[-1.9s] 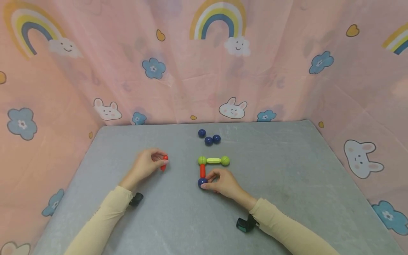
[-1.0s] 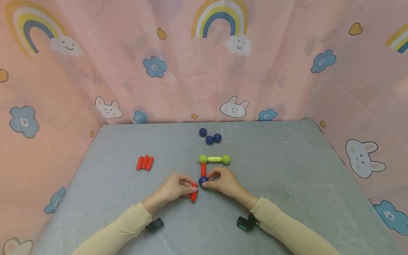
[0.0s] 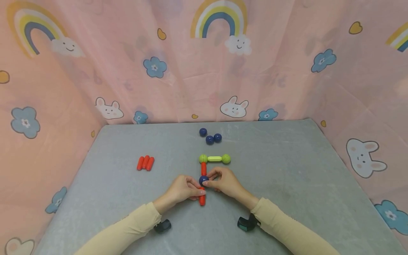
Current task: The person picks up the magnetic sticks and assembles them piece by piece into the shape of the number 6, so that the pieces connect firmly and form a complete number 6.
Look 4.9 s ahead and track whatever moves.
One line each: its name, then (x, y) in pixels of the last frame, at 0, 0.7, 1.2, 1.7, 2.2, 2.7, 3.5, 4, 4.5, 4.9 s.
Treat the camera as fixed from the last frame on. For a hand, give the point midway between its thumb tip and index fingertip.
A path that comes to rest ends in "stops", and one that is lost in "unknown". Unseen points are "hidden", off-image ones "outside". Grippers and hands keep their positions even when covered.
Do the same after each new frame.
left hand: (209, 190) (208, 188) (209, 189) (208, 190) (208, 190) (207, 190) (206, 189) (198, 177) (197, 152) (204, 132)
right hand: (211, 180) (211, 180) (211, 180) (211, 180) (211, 180) (211, 180) (213, 191) (211, 197) stops

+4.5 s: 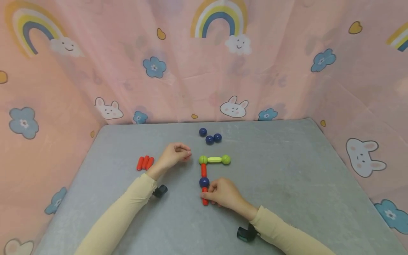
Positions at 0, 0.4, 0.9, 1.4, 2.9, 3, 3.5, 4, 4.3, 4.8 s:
dark blue magnetic ball: (203, 132) (203, 132) (203, 131) (202, 132) (200, 133) (198, 134) (189, 159) (190, 181) (190, 189) (194, 198)
left hand: (197, 152) (204, 132) (208, 131) (208, 132) (207, 133) (205, 133) (196, 159) (197, 180) (198, 189) (200, 198)

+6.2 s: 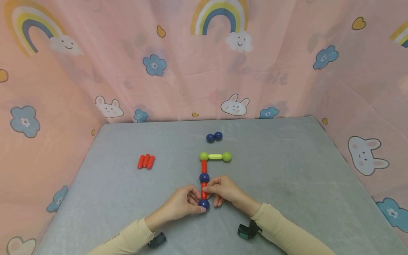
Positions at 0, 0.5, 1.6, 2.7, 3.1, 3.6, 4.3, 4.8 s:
red magnetic stick: (205, 191) (205, 190) (206, 189) (206, 189) (207, 183) stops
dark blue magnetic ball: (204, 205) (205, 204) (206, 204) (207, 202) (208, 197) stops
green, red and blue magnetic stick assembly: (205, 166) (205, 165) (204, 165) (205, 164) (206, 161) (205, 159) (208, 153) (208, 153)
left hand: (208, 204) (210, 202) (210, 203) (212, 201) (213, 195) stops
right hand: (210, 190) (210, 189) (218, 181) (230, 151) (230, 148) (230, 147) (231, 146) (206, 139)

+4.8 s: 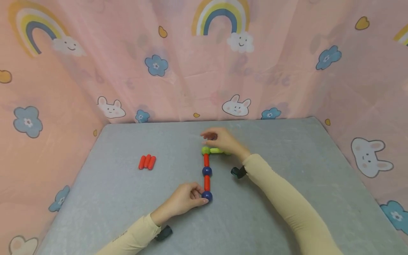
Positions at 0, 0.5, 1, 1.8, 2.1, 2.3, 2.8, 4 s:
red magnetic stick: (152, 163) (152, 163) (152, 163) (154, 163) (158, 158) (163, 155) (192, 154) (220, 171)
right hand: (207, 139) (175, 148) (161, 155) (164, 160) (168, 156) (174, 154) (202, 154) (229, 171)

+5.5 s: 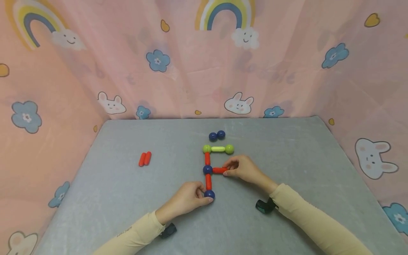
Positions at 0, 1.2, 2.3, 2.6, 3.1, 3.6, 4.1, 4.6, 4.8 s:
red magnetic stick: (148, 159) (148, 159) (148, 159) (148, 159) (149, 158) (152, 161) (154, 161) (159, 155) (168, 152)
right hand: (229, 170) (207, 149) (164, 148) (157, 151) (158, 154) (161, 158) (161, 160) (167, 155) (175, 153)

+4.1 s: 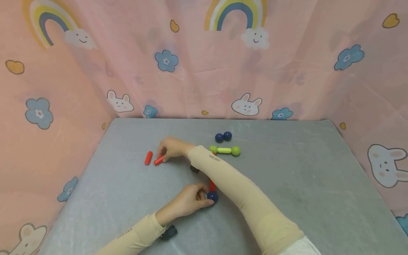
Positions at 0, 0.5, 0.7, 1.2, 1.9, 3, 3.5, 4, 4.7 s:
red magnetic stick: (160, 160) (166, 154) (174, 152) (215, 162) (233, 198) (231, 198) (229, 199) stops
right hand: (168, 159) (173, 154) (182, 153) (222, 163) (239, 199) (237, 198) stops

